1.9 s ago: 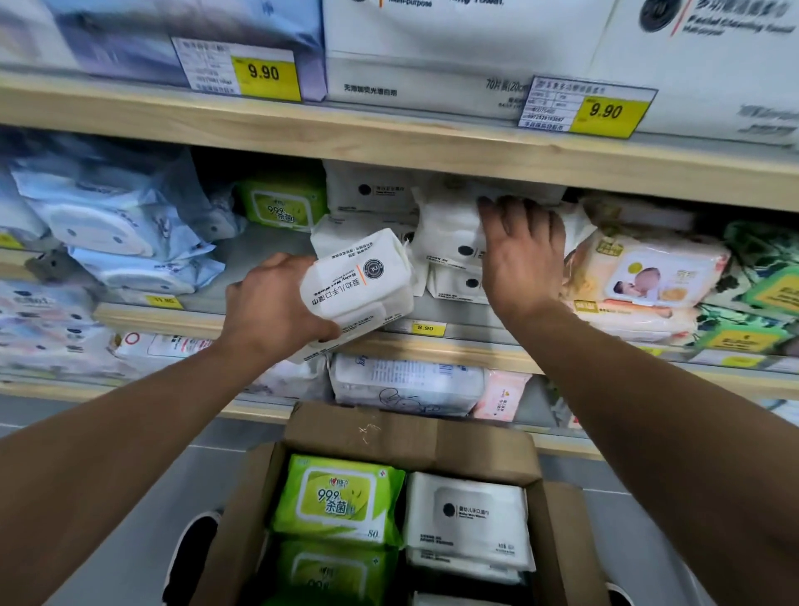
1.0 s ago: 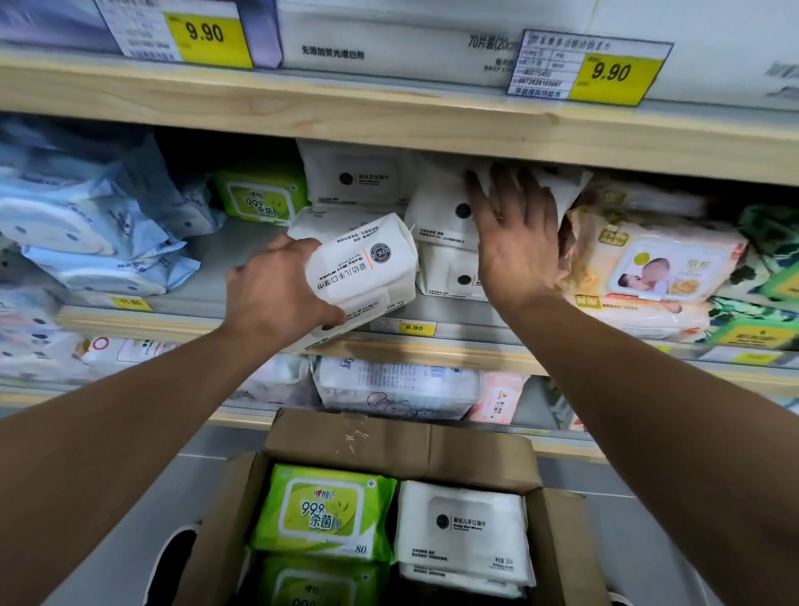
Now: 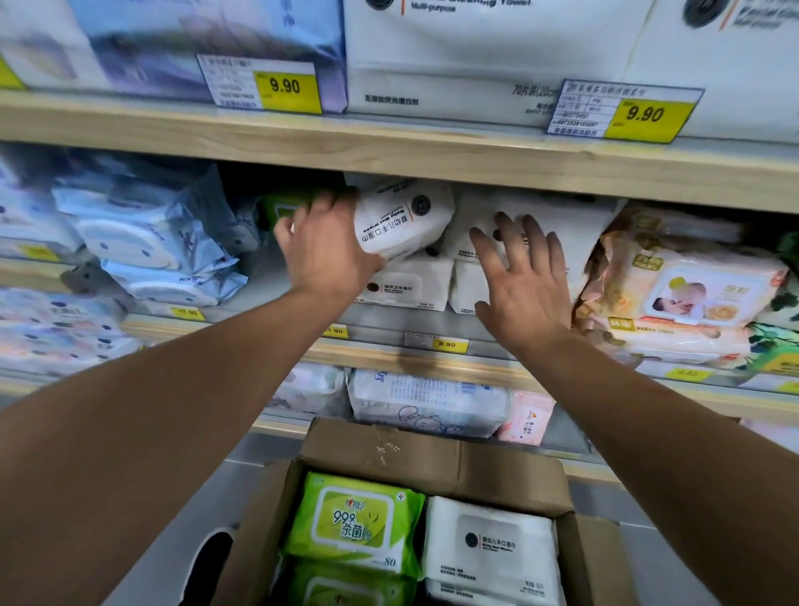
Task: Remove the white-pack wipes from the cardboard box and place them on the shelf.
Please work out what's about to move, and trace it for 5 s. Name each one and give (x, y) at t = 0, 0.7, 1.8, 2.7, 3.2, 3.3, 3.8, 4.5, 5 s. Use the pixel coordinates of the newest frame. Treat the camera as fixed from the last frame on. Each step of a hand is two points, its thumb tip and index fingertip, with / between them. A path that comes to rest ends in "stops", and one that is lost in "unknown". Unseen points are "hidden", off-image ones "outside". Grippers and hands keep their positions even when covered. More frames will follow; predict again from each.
white wipes pack: (492, 549) (492, 549) (492, 549) (492, 549) (492, 549) (492, 549) (492, 549) (494, 573) (494, 582)
left hand: (384, 258)/(354, 198) (381, 235)/(398, 183) (408, 432)/(405, 366) outside outside outside outside/(480, 564) outside/(465, 536) outside/(469, 557)
right hand: (486, 301)/(482, 230) (490, 302)/(490, 235) (459, 474)/(469, 390) outside outside outside outside outside outside

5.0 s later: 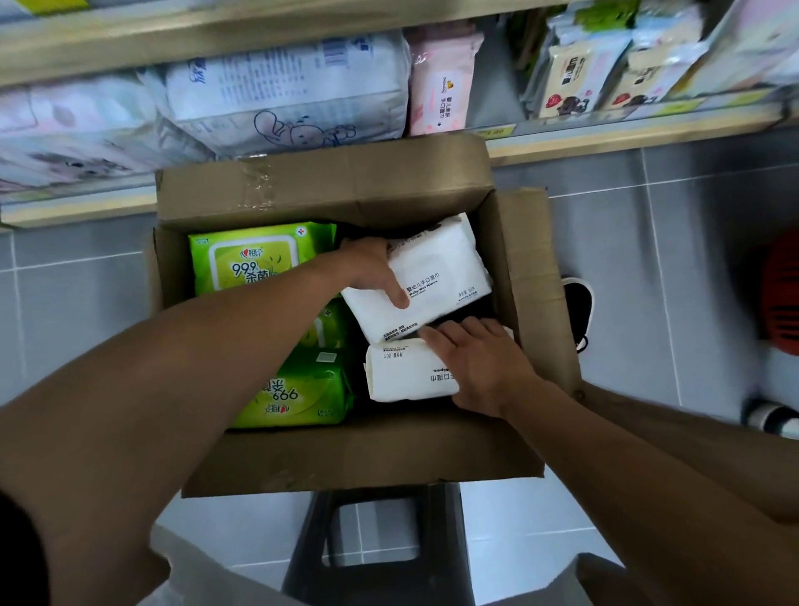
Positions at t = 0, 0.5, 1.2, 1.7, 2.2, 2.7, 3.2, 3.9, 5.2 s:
white wipes pack: (431, 367) (428, 359) (367, 185) outside outside outside outside outside outside
white wipes pack: (416, 279) (396, 250) outside outside outside outside outside outside outside
white wipes pack: (408, 366) (408, 366) (408, 366) (408, 366) (408, 366) (408, 366) (408, 366) (408, 366) (428, 356)
left hand: (406, 308)/(394, 265) (369, 301)/(356, 207) (25, 198)/outside outside outside outside outside (121, 13)/outside (410, 367)/(406, 326)
right hand: (462, 398)/(430, 329) (443, 393)/(419, 308) (392, 242)/(363, 82) outside outside outside outside (298, 69)/outside (445, 373)/(446, 324)

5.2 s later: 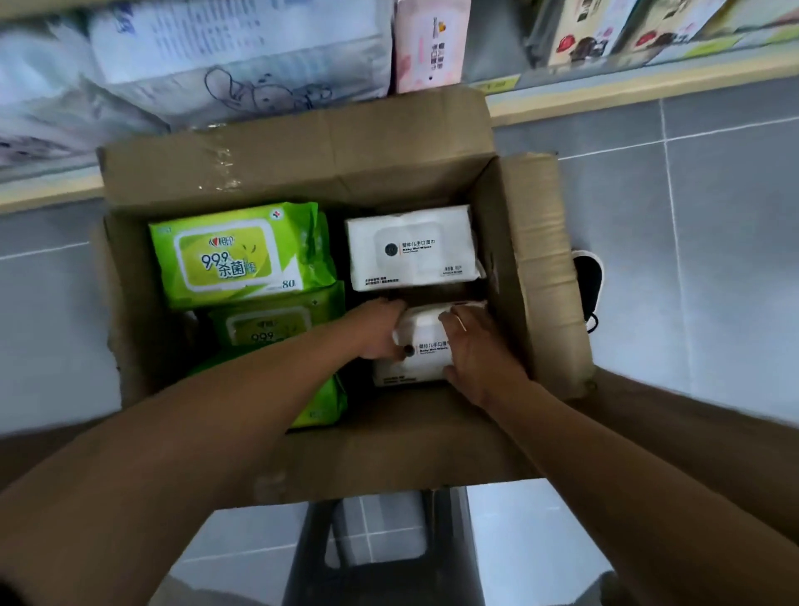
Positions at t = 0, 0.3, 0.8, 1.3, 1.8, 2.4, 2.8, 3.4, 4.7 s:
white wipes pack: (427, 344) (424, 350) (429, 335) (426, 344) (429, 357) (424, 332) (428, 303) outside outside
white wipes pack: (413, 249) (413, 249) (413, 249) (418, 248) (419, 281) (409, 237) (267, 173) outside hidden
left hand: (408, 355)/(402, 310) (405, 361)/(396, 317) (389, 363)/(399, 304) (398, 268)/(394, 209) (403, 301)/(404, 244) (386, 290)/(383, 198) (240, 303)/(165, 115) unknown
right hand: (445, 362)/(445, 309) (441, 351)/(438, 299) (425, 371)/(414, 292) (443, 373)/(424, 309) (462, 382)/(433, 325) (435, 375)/(411, 297) (423, 407)/(410, 299) (386, 184)/outside unknown

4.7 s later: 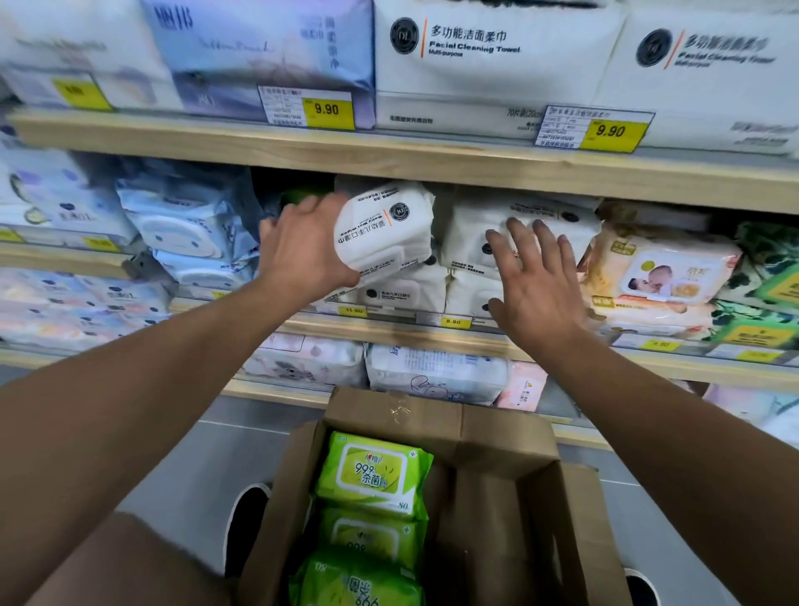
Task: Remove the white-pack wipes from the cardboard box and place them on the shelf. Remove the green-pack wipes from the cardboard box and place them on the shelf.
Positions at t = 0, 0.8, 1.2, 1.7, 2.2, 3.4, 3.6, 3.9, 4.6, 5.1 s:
white wipes pack: (372, 234) (395, 227) stops
green wipes pack: (356, 581) (356, 581) (356, 581) (356, 581) (371, 600) (414, 561) (440, 549) (461, 553) (482, 550) (403, 449)
green wipes pack: (373, 472) (373, 472) (373, 472) (373, 472) (373, 472) (373, 472) (378, 464) (374, 480) (371, 486) (254, 402)
left hand: (361, 276)/(347, 201) (397, 255)/(395, 199) (380, 371)/(368, 313) (349, 564)/(351, 489) outside/(353, 548) (397, 569)/(400, 498) (385, 490)/(381, 444) (380, 505)/(378, 450) (386, 525)/(368, 463) (264, 444)/(230, 385)
right hand: (500, 298)/(497, 232) (490, 309)/(494, 247) (433, 413)/(437, 345) (381, 598)/(381, 514) outside/(403, 563) (412, 602)/(424, 508) (445, 590)/(447, 499) (472, 592)/(463, 499) (484, 592)/(497, 503) (390, 493)/(427, 411)

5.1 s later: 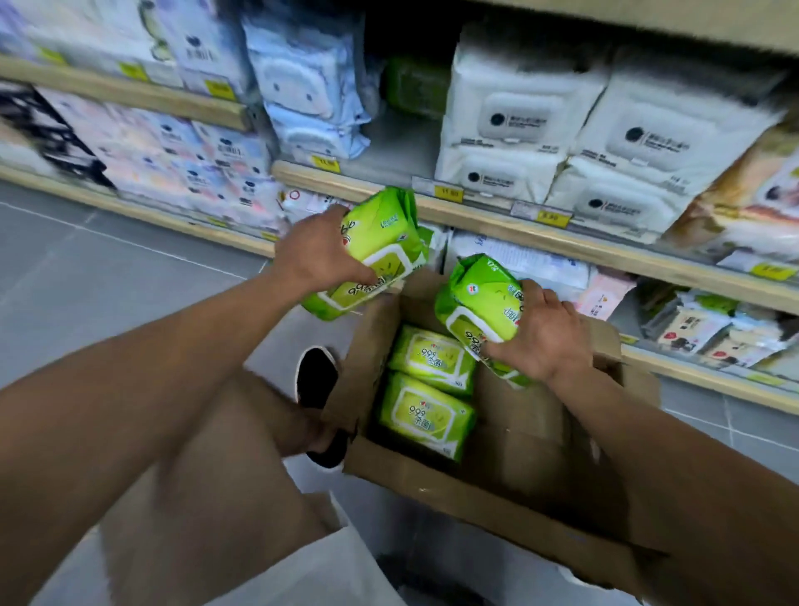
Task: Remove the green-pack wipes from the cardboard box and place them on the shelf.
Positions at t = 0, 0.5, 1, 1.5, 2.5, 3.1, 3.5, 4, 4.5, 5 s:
green wipes pack: (493, 315) (403, 168) (379, 108) (395, 119) (402, 125) (403, 142) stops
green wipes pack: (362, 252) (253, 200) (268, 167) (287, 167) (291, 141) (396, 65) (403, 65) (404, 72) (401, 72) (402, 66)
left hand: (378, 281)/(347, 230) (278, 219)/(243, 175) (292, 188)/(265, 142) (306, 188)/(283, 139) (311, 168)/(291, 105) (405, 101)/(393, 41) (413, 90)/(412, 36) (411, 92)/(419, 31) (400, 98)/(407, 48) (402, 92)/(414, 37)
right hand: (479, 346)/(521, 286) (386, 194)/(428, 128) (360, 136)/(388, 70) (390, 149)/(397, 80) (400, 164)/(394, 101) (487, 155)/(499, 66) (485, 155)/(502, 68) (486, 151)/(500, 68) (483, 152)/(500, 66) (479, 152)/(497, 66)

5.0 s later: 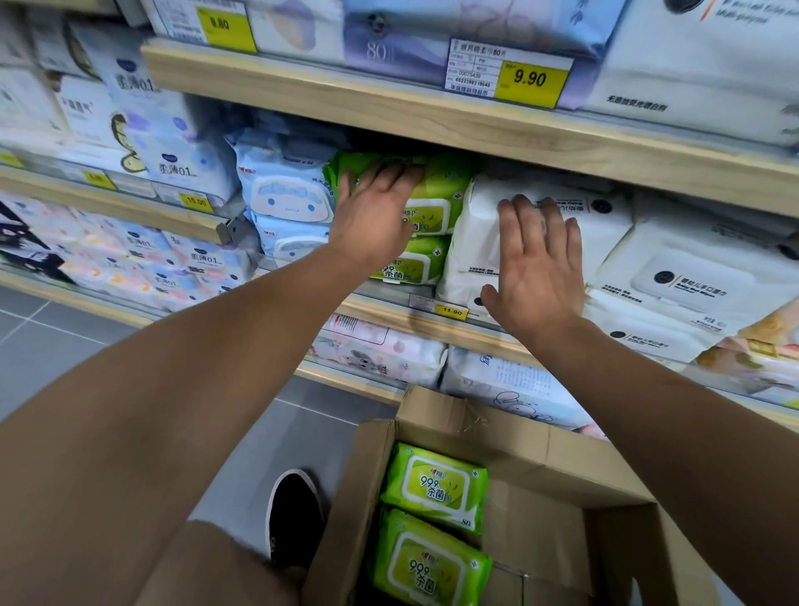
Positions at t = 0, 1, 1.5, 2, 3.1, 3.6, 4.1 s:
left hand: (402, 220)/(416, 167) (341, 284)/(330, 231) (319, 220)/(317, 163) (318, 221)/(317, 166) (332, 263)/(327, 207) (425, 482)/(425, 426) (433, 568)/(443, 512)
right hand: (491, 286)/(510, 204) (401, 332)/(396, 275) (366, 289)/(365, 234) (378, 274)/(373, 241) (382, 293)/(378, 230) (463, 507)/(467, 438) (485, 601)/(484, 531)

